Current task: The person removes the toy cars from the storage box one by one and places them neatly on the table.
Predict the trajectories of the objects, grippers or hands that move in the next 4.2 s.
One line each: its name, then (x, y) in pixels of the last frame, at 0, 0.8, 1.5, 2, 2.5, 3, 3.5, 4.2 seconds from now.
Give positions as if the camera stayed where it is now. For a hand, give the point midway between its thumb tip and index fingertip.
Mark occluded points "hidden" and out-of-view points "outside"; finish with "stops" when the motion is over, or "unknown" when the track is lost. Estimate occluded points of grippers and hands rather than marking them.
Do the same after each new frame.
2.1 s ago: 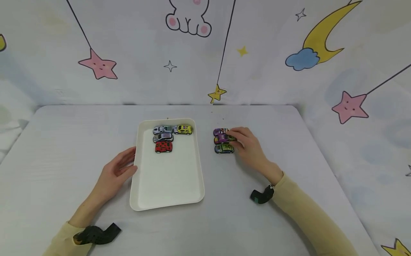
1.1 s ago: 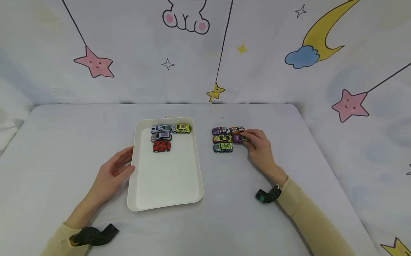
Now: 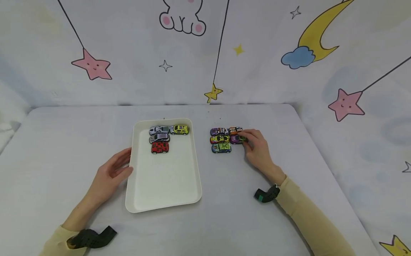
right hand: (243, 138) (243, 138) (243, 139) (243, 139) (243, 136) (223, 138) (193, 142) (180, 133)

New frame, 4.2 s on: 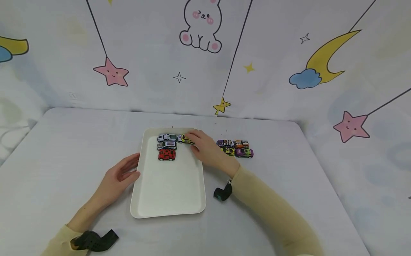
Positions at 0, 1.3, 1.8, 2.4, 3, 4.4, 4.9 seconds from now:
yellow and white toy car: (186, 139) (186, 141) (186, 141) (187, 147) (207, 154) (245, 157) (246, 159)
right hand: (188, 141) (187, 140) (188, 139) (191, 146) (212, 153) (249, 157) (250, 159)

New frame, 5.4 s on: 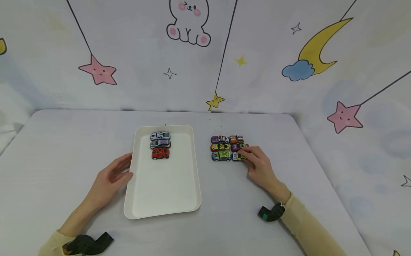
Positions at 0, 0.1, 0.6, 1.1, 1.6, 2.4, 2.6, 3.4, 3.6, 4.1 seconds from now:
right hand: (244, 155) (244, 155) (244, 156) (243, 156) (243, 156) (243, 155) (243, 155) (218, 153) (201, 154) (171, 162)

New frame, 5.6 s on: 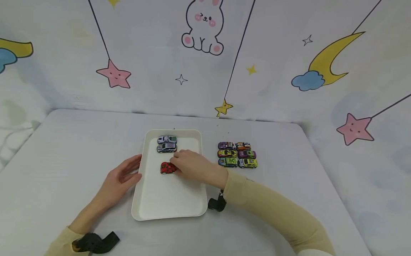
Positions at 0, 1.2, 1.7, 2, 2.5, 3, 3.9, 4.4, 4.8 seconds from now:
red toy car: (169, 168) (170, 167) (181, 163) (195, 157) (224, 148) (247, 142) (258, 146) stops
right hand: (174, 169) (175, 168) (187, 164) (202, 159) (230, 151) (254, 143) (266, 146) stops

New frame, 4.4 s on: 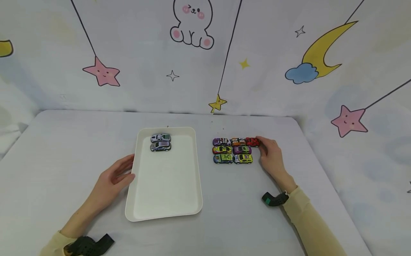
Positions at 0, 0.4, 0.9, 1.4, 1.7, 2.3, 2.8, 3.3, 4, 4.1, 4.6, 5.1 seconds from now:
silver and black toy car: (161, 146) (161, 146) (161, 146) (161, 146) (161, 146) (161, 146) (161, 146) (163, 146) (162, 150) (161, 149) (162, 147) (180, 154)
right hand: (261, 142) (261, 142) (262, 142) (263, 140) (247, 141) (185, 146) (159, 147) (165, 146) (165, 149) (164, 149) (167, 147) (184, 154)

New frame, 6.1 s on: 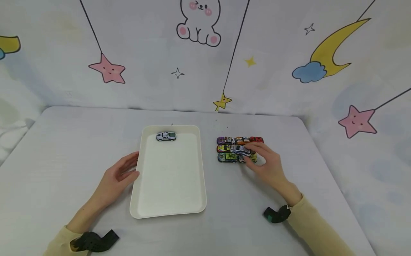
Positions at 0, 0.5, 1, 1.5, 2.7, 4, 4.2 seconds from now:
silver and black toy car: (241, 150) (258, 148) (267, 150) (264, 150) stops
right hand: (247, 153) (265, 150) (274, 150) (272, 150) (269, 148) (169, 138) (169, 138)

